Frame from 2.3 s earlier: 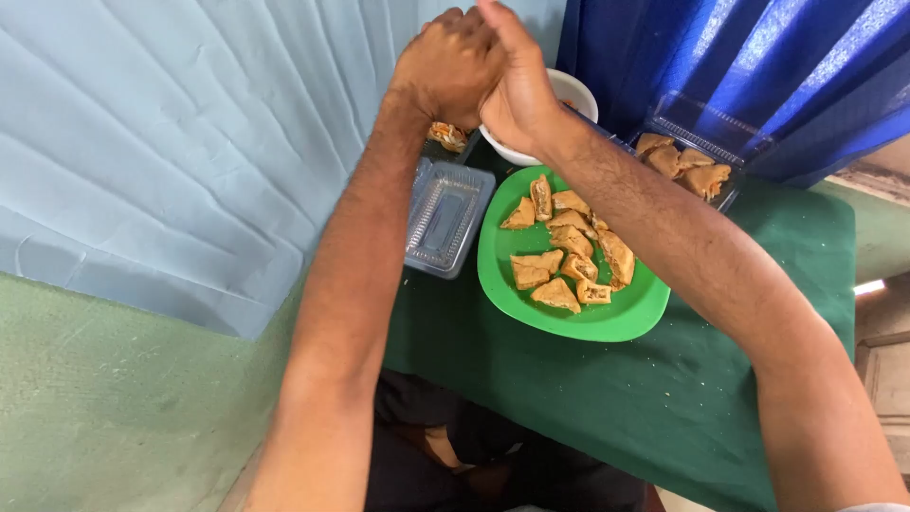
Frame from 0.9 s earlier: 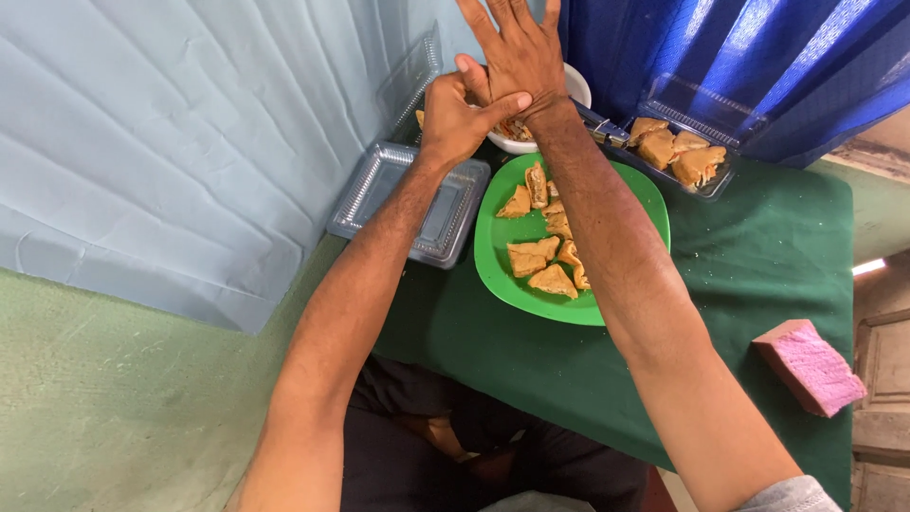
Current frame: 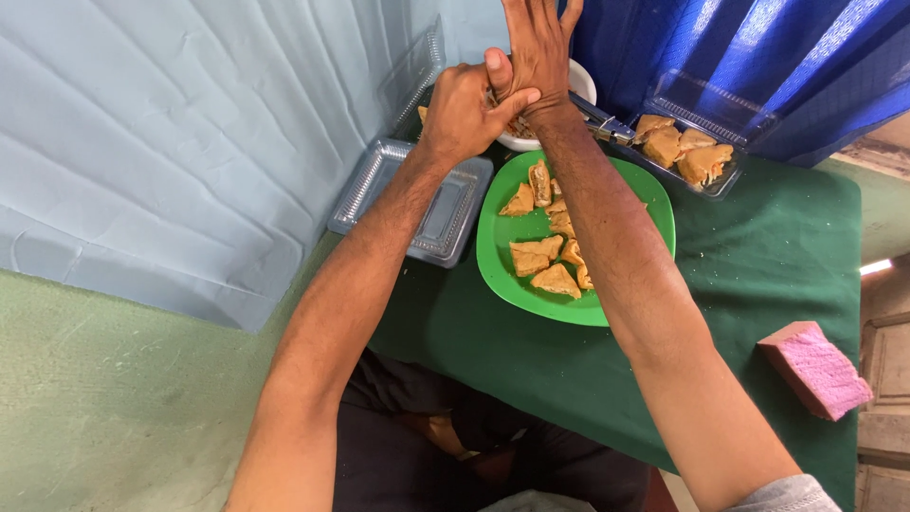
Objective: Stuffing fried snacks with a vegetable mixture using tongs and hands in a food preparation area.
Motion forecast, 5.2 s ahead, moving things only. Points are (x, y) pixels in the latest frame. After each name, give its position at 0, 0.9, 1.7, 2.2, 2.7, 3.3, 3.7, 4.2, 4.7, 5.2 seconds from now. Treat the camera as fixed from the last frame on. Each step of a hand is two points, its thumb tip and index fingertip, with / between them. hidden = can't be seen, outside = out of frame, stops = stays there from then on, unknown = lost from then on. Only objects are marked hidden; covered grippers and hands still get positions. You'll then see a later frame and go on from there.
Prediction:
metal tongs: (586, 117) (586, 117) (586, 117) (586, 117) (586, 117) (586, 117) (586, 117) (588, 76) (587, 43) (541, 38)
left hand: (538, 93)/(488, 102) (535, 99)/(491, 98) (536, 108)/(506, 95) (527, 128)/(493, 106) (454, 80)/(465, 69) (453, 38)/(435, 61) (450, 25)/(430, 61) (469, 74)/(475, 67) (489, 90)/(465, 105) (472, 103)/(460, 121)
right hand: (487, 57)/outside (491, 65)/outside (494, 76)/outside (479, 80)/(477, 44) (559, 90)/(542, 82) (586, 89)/(581, 80) (591, 79)/(593, 60) (569, 125)/(582, 77) (596, 101)/(601, 59) (592, 88)/(580, 112)

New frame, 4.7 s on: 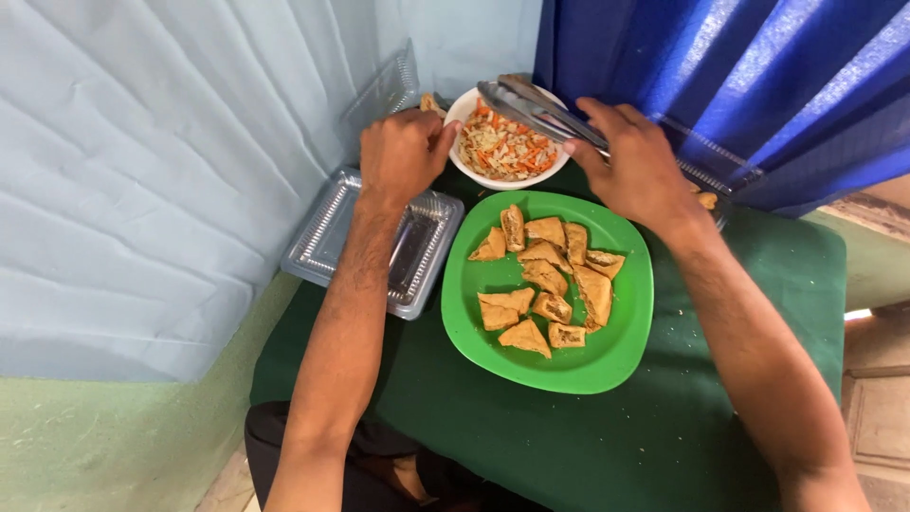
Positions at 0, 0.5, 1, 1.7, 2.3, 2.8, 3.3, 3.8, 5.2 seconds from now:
metal tongs: (549, 117) (501, 107) (484, 76) (502, 102) (483, 108) (519, 96) (505, 113) stops
left hand: (458, 128)/(432, 142) (440, 139)/(428, 157) (408, 113)/(418, 116) (460, 125)/(425, 51) (450, 122)/(408, 47) (420, 97)/(414, 109) (419, 99)/(407, 111) (420, 99)/(402, 117) (410, 99)/(398, 122)
right hand: (572, 147)/(578, 103) (567, 135)/(555, 158) (580, 127)/(567, 139) (594, 122)/(560, 155) (568, 158)/(559, 151) (587, 150)/(600, 124) (576, 164)/(584, 124) stops

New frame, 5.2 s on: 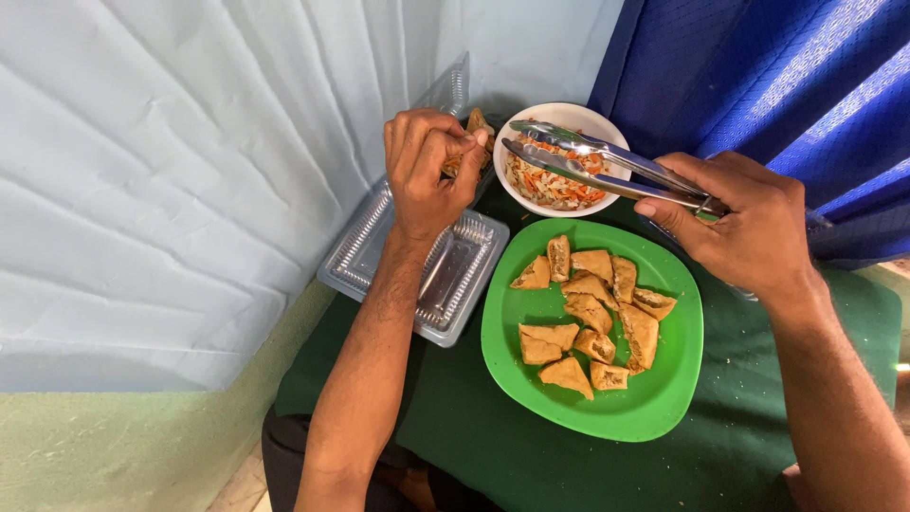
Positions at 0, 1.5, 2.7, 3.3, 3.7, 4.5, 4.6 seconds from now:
left hand: (478, 129)/(462, 150) (403, 146)/(404, 167) (454, 141)/(433, 149) (425, 153)/(407, 150) (408, 164)/(398, 156) stops

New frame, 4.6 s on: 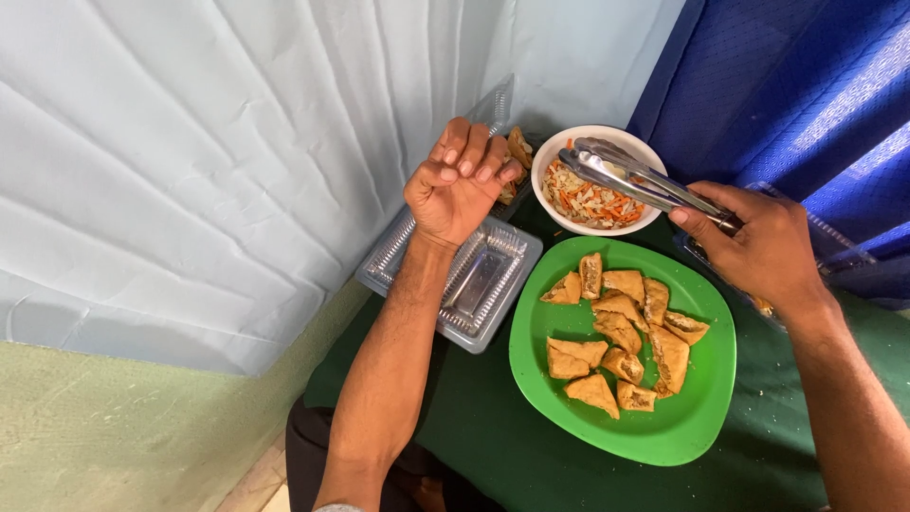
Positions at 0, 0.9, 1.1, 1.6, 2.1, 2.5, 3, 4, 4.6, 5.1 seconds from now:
left hand: (460, 177)/(447, 164) (446, 157)/(436, 174) (445, 159)/(443, 168) (443, 151)/(436, 163) (457, 145)/(448, 164) (481, 138)/(486, 158) (498, 137)/(502, 162) (526, 158)/(526, 182) (545, 174)/(518, 170) (545, 178)/(528, 174)
right hand: (680, 215)/(690, 187) (680, 215)/(692, 186) (678, 216)/(690, 186) (681, 217)/(695, 185) (676, 215)/(686, 193) (669, 217)/(681, 197) (663, 225)/(671, 205) (659, 227)/(665, 199) (656, 229)/(660, 196) (653, 229)/(658, 196)

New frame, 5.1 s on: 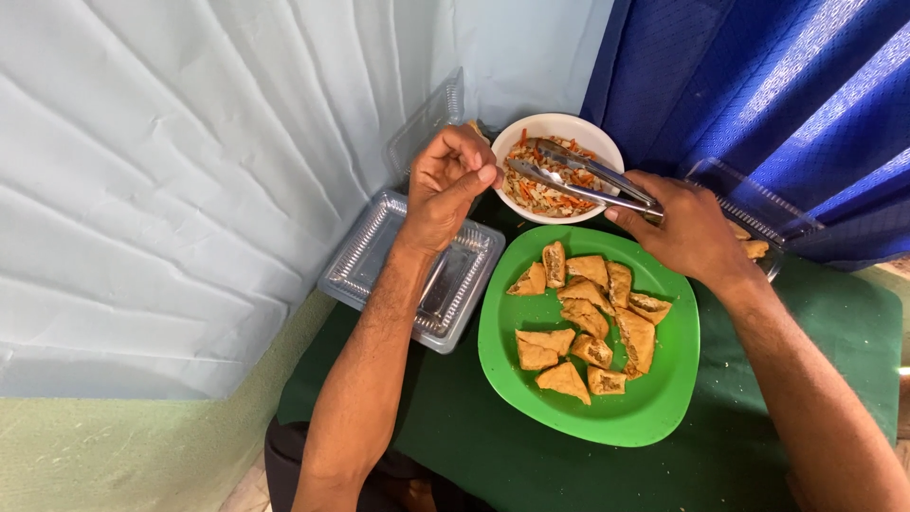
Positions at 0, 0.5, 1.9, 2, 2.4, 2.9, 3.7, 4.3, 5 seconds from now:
oblong fried tofu piece: (555, 263) (555, 263) (555, 263) (555, 263) (555, 263) (555, 263) (555, 263) (555, 263) (564, 182)
left hand: (493, 170)/(475, 168) (487, 164)/(467, 165) (520, 173)/(503, 190) (523, 176)/(504, 191) (522, 170)/(506, 194) (505, 155)/(484, 141) (514, 160)/(485, 179) (511, 165)/(480, 181) (510, 164)/(478, 185)
right hand: (611, 212)/(613, 178) (610, 213)/(612, 180) (607, 215)/(617, 174) (606, 216)/(618, 174) (607, 216)/(617, 173) (607, 215)/(616, 171) (631, 180)/(646, 163) (579, 256)/(553, 232) (601, 187)/(605, 168)

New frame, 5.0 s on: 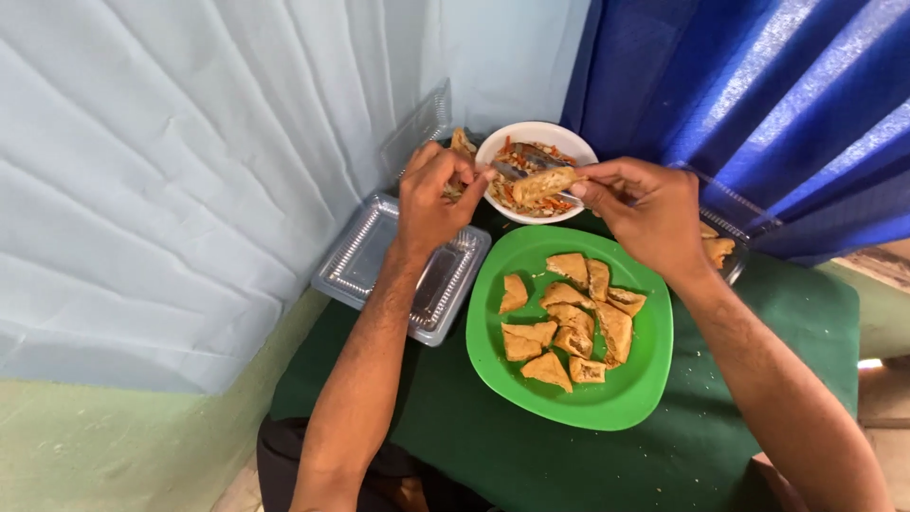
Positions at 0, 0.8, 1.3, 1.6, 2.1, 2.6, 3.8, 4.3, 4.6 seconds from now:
oblong fried tofu piece: (543, 183) (549, 153) (523, 173) (513, 173) (528, 184) (524, 186) (542, 188) stops
left hand: (492, 165)/(463, 185) (547, 167)/(534, 133) (520, 167)/(517, 172) (505, 164)/(508, 160) (515, 174)/(523, 138) (514, 174)/(527, 140) (534, 187)/(533, 161) (526, 175)/(525, 154) (542, 195)/(532, 154)
right hand: (575, 186)/(578, 169) (572, 167)/(583, 159) (540, 195)/(549, 185) (535, 202)/(530, 187) (543, 199)/(551, 171) (539, 201)/(542, 172) (564, 181)/(558, 160) (565, 181)/(556, 166) (565, 181)/(561, 168)

